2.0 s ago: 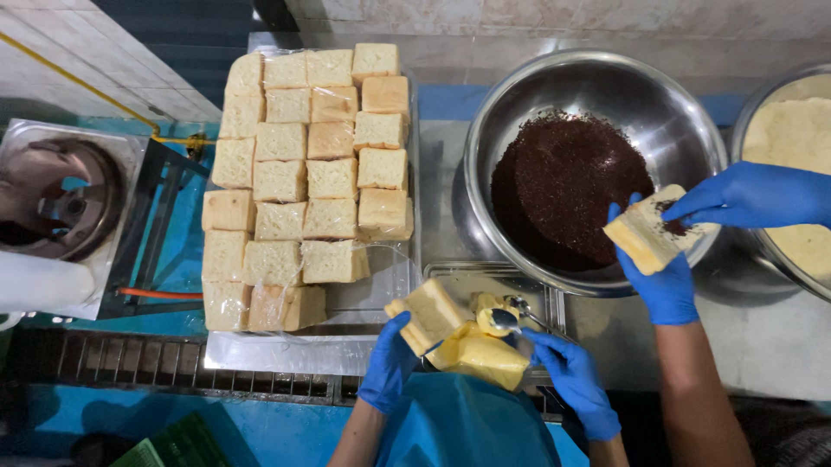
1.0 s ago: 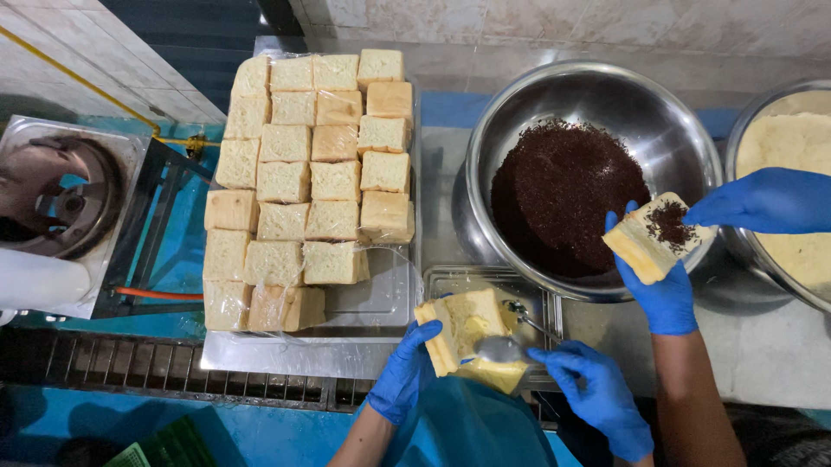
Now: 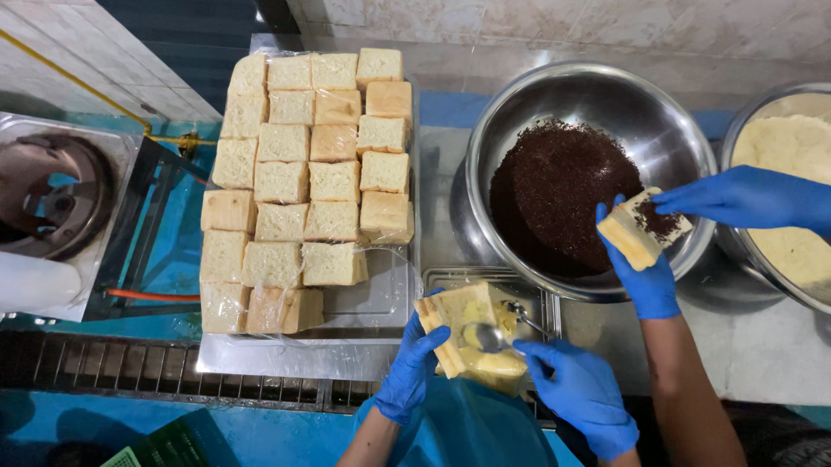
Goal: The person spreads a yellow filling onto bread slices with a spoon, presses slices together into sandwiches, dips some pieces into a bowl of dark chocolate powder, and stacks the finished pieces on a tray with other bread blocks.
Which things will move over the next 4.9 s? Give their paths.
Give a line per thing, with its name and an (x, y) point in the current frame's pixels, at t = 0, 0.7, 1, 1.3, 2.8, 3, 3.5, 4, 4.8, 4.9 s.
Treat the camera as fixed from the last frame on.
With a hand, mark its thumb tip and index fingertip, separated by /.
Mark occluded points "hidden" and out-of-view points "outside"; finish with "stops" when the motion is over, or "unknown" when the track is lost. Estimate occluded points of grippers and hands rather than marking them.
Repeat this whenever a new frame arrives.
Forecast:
split bread block: (458, 326) (462, 319) (461, 320) (461, 322) (472, 321) (466, 321) (424, 298) (429, 300) (461, 292) (465, 295)
metal spoon: (501, 342) (490, 340) (499, 331) (504, 328) (516, 331) (518, 330) (515, 310) (529, 328) (494, 343) (506, 339)
left hand: (444, 330)/(443, 298) (447, 331)/(443, 292) (449, 333)/(442, 291) (444, 336)/(441, 293) (454, 326)/(455, 294) (449, 321)/(451, 289) (394, 303)/(390, 270) (395, 304)/(402, 277) (406, 299)/(430, 268) (410, 301)/(433, 269)
right hand: (651, 219)/(624, 193) (519, 360)/(505, 340) (526, 354)/(512, 337) (534, 355)/(522, 338) (541, 358)/(527, 337) (540, 357)/(530, 342) (539, 328)/(524, 309) (546, 347)/(540, 334) (520, 374)/(518, 365) (526, 373)/(525, 352)

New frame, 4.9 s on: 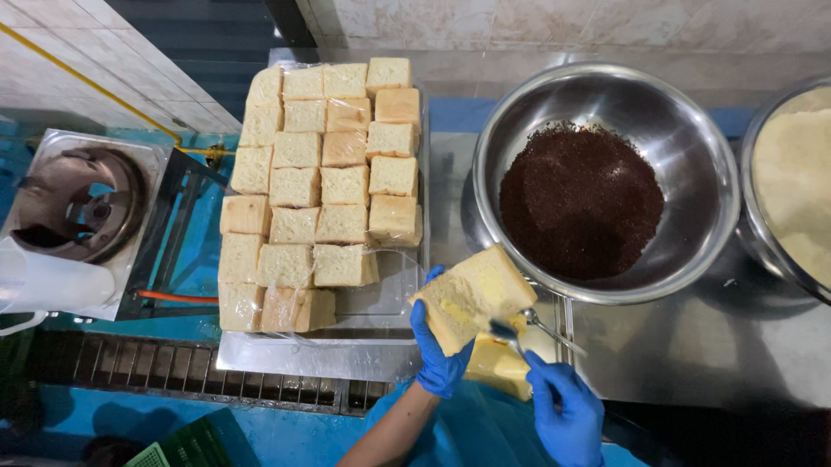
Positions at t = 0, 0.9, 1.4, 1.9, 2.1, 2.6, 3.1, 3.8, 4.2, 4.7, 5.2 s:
split bread block: (473, 297) (474, 311) (475, 312) (473, 311) (470, 302) (469, 296) (475, 310) (480, 317) (476, 312) (495, 315) (544, 296)
metal spoon: (514, 341) (498, 329) (484, 335) (502, 315) (484, 320) (474, 339) (487, 339) (503, 334) (508, 346) (495, 339) (545, 404)
left hand: (418, 302)/(442, 271) (424, 308)/(449, 281) (425, 307)/(450, 281) (425, 310)/(445, 283) (418, 308)/(440, 278) (415, 308)/(438, 274) (419, 313)/(447, 278) (432, 315)/(455, 287) (427, 311)/(450, 284) (442, 308)/(469, 283) (478, 277)/(510, 265)
right hand: (535, 376)/(533, 355) (528, 357)/(517, 341) (516, 365)/(500, 341) (526, 354)/(519, 327) (510, 368)/(505, 341) (495, 380)/(499, 373) (515, 375)/(511, 356) (529, 367)/(522, 343) (534, 373)/(527, 359) (522, 367)/(514, 348) (580, 403)/(568, 380)

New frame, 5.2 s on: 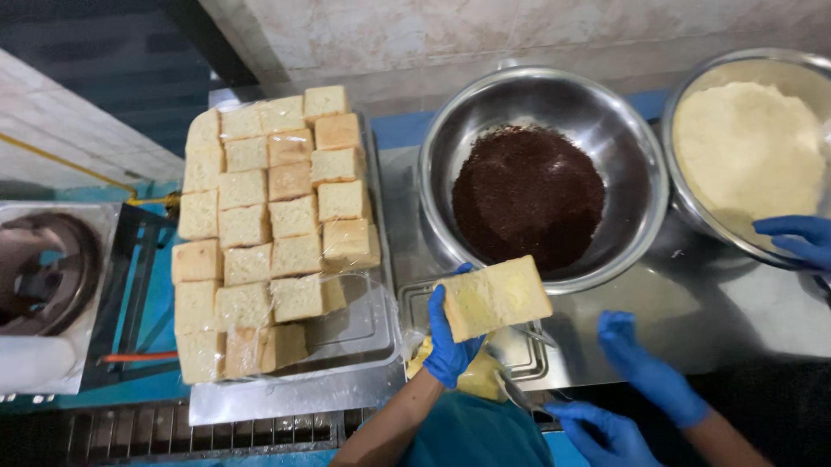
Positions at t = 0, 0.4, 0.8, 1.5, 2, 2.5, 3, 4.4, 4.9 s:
split bread block: (493, 297) (584, 302) (606, 301) (583, 297) (583, 297) (583, 297) (583, 297) hidden hidden
metal spoon: (526, 401) (514, 430) (542, 430) (546, 353) (500, 341) (483, 345) (482, 342) hidden hidden
clear plastic wrap: (274, 239) (274, 239) (274, 239) (274, 239) (274, 239) (274, 239) (274, 238) (255, 234) (271, 229)
left hand: (438, 287)/(469, 270) (516, 268)/(551, 258) (557, 267)/(582, 263) (330, 323)/(323, 304) (285, 362)/(297, 329) (308, 362)/(308, 322) (312, 315)/(318, 283) (284, 314)/(272, 292) (283, 302)/(285, 287)
right hand: (557, 394)/(545, 373) (517, 337)/(520, 305) (557, 324)/(576, 281) (584, 315)/(586, 289) (526, 362)/(517, 345) (513, 363)/(504, 350) (554, 258)/(560, 236) (312, 290)/(286, 283) (314, 287)/(301, 294)

